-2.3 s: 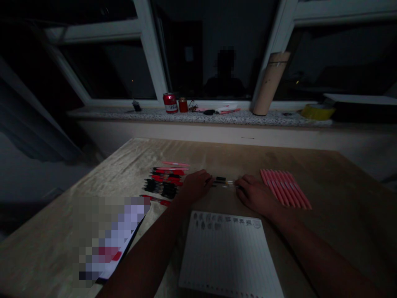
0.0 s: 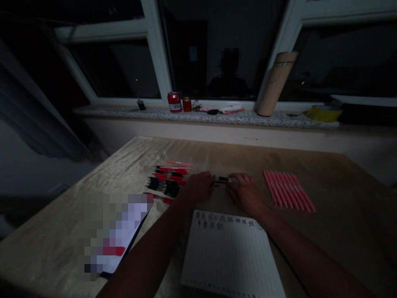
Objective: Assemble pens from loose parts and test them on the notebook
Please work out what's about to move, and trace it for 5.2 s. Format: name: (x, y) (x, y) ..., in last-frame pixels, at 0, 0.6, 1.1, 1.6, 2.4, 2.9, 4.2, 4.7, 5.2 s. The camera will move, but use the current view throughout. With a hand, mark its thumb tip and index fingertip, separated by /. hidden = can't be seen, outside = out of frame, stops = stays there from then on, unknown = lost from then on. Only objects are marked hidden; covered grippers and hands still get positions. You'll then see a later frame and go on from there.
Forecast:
thin ink refill: (220, 185) (223, 185) hidden hidden (229, 187) (228, 188) (227, 182) stops
left hand: (214, 185)/(211, 186) (219, 185)/(217, 186) (220, 186)/(220, 186) (224, 189)/(223, 188) (221, 188)/(221, 187) (221, 190)/(221, 189) (220, 184)/(222, 181) stops
right hand: (229, 189)/(227, 188) (230, 187)/(228, 186) (231, 186)/(229, 185) (229, 189)/(226, 187) (242, 192)/(241, 190) (239, 192)/(238, 191) (238, 188)/(235, 186) (240, 185)/(239, 179) (240, 185)/(240, 178)

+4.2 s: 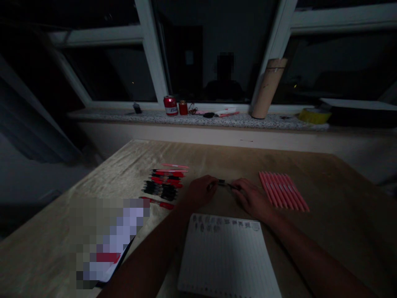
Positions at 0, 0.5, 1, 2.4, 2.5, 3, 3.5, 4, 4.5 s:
clear pen barrel with black clip: (233, 186) (232, 186) (233, 185) (216, 189) (216, 189) (217, 190) (219, 190) stops
thin ink refill: (223, 185) (222, 185) (222, 185) (227, 185) (227, 185) (226, 185) (230, 181) stops
left hand: (216, 186)/(218, 183) (216, 186)/(217, 183) (216, 186)/(217, 183) (216, 179)/(213, 186) (216, 179)/(213, 186) (217, 182)/(215, 186) (227, 192)/(227, 188) stops
right hand: (235, 190)/(231, 188) (236, 187)/(235, 180) (236, 187)/(236, 180) (238, 186)/(232, 181) (238, 186)/(232, 181) (236, 184)/(230, 175) (238, 179)/(236, 176) (235, 181)/(235, 178) (236, 182)/(235, 175)

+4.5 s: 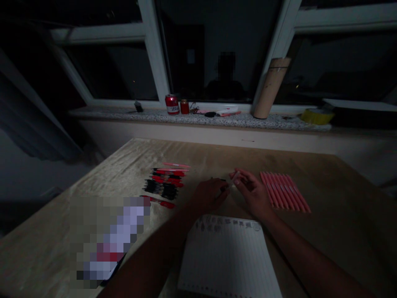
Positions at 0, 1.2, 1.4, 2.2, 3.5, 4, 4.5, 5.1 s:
right hand: (237, 181)/(236, 175) (232, 185)/(236, 178) (234, 184)/(234, 175) (232, 186)/(235, 175) (231, 187)/(236, 174) (230, 187)/(235, 174) (231, 186)/(235, 173) (234, 183)/(232, 178)

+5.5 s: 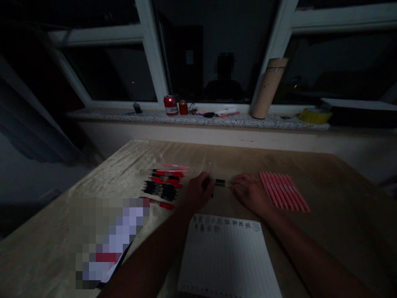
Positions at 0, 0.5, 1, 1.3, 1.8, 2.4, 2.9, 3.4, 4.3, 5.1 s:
clear pen barrel with black clip: (211, 186) (210, 187) (211, 188) (217, 192) (221, 197) (221, 197) (219, 189) (214, 185) (220, 194) (219, 192)
thin ink refill: (227, 186) (223, 190) (224, 186) (237, 163) (247, 163) (248, 162) (224, 177) (218, 172) (229, 182) (226, 183)
black rubber pen grip: (220, 181) (220, 181) (220, 181) (220, 181) (220, 181) (220, 181) hidden hidden (238, 168) (233, 171)
left hand: (213, 182)/(210, 186) (212, 182)/(210, 185) (213, 183)/(211, 186) (223, 193)/(221, 194) (226, 197)/(225, 194) (225, 196)/(225, 193) (223, 189)/(221, 190) (219, 185)/(218, 184) (225, 194)/(223, 194) (225, 193)/(223, 193)
right hand: (234, 186)/(231, 185) (230, 191)/(228, 190) (232, 187)/(229, 188) (239, 174)/(237, 168) (243, 173)/(242, 168) (242, 173)/(241, 168) (235, 179)/(234, 171) unknown

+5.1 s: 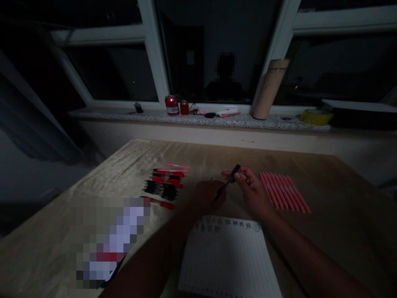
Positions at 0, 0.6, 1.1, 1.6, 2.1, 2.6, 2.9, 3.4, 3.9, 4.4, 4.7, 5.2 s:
clear pen barrel with black clip: (220, 192) (218, 190) (211, 183) (202, 178) (202, 178) (202, 178) (203, 178) (203, 178) (204, 178) (204, 179) stops
black rubber pen grip: (234, 171) (226, 177) (217, 171) (207, 166) (206, 166) (206, 166) (206, 166) (207, 167) (208, 167) (209, 168) stops
small metal pen tip cone: (212, 179) (212, 179) (212, 179) (212, 179) (212, 179) hidden hidden hidden hidden (221, 192) stops
left hand: (225, 193)/(224, 193) (223, 191)/(225, 189) (216, 184)/(216, 182) (206, 176)/(208, 181) (205, 177)/(208, 181) (205, 177)/(208, 181) (205, 177)/(209, 181) (206, 177)/(208, 181) (206, 178)/(209, 181) (207, 178)/(209, 181) (207, 178)/(209, 181) (210, 180)/(212, 183)
right hand: (237, 173)/(233, 173) (228, 181)/(222, 176) (226, 186)/(220, 182) (218, 196)/(212, 190) (216, 183)/(214, 178) (216, 186)/(214, 187) (221, 188)/(217, 186) (221, 184)/(217, 181) (218, 190)/(217, 191) (220, 193)/(218, 192) (219, 193)/(219, 192) (223, 178)/(222, 184)

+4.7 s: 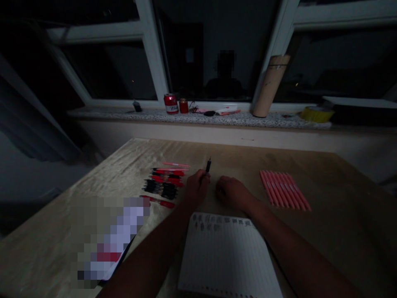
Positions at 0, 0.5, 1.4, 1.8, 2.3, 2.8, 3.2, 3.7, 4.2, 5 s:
clear pen barrel with black clip: (204, 178) (206, 180) (213, 186) (213, 186) (212, 185) (208, 180) (211, 183) (212, 185) stops
black rubber pen grip: (208, 166) (211, 168) (224, 178) (225, 179) (221, 177) (214, 170) (219, 174) (222, 176) (225, 180) (225, 181)
small metal pen tip cone: (220, 191) (220, 191) (220, 191) (220, 191) (220, 191) (225, 179) (229, 168) (234, 167) (232, 175) (231, 178)
left hand: (207, 177)/(209, 180) (210, 179)/(211, 182) (219, 189)/(218, 188) (218, 190)/(218, 190) (217, 186)/(216, 188) (212, 180)/(212, 183) (216, 184)/(216, 186) (216, 187)/(217, 187) stops
right hand: (219, 192)/(219, 191) (223, 177)/(222, 183) (238, 164)/(242, 176) (232, 167)/(242, 180) (227, 172)/(234, 184) (222, 192)/(222, 193) (228, 170)/(226, 167) (233, 171)/(230, 167) (233, 178)/(230, 177) (232, 179)/(230, 181)

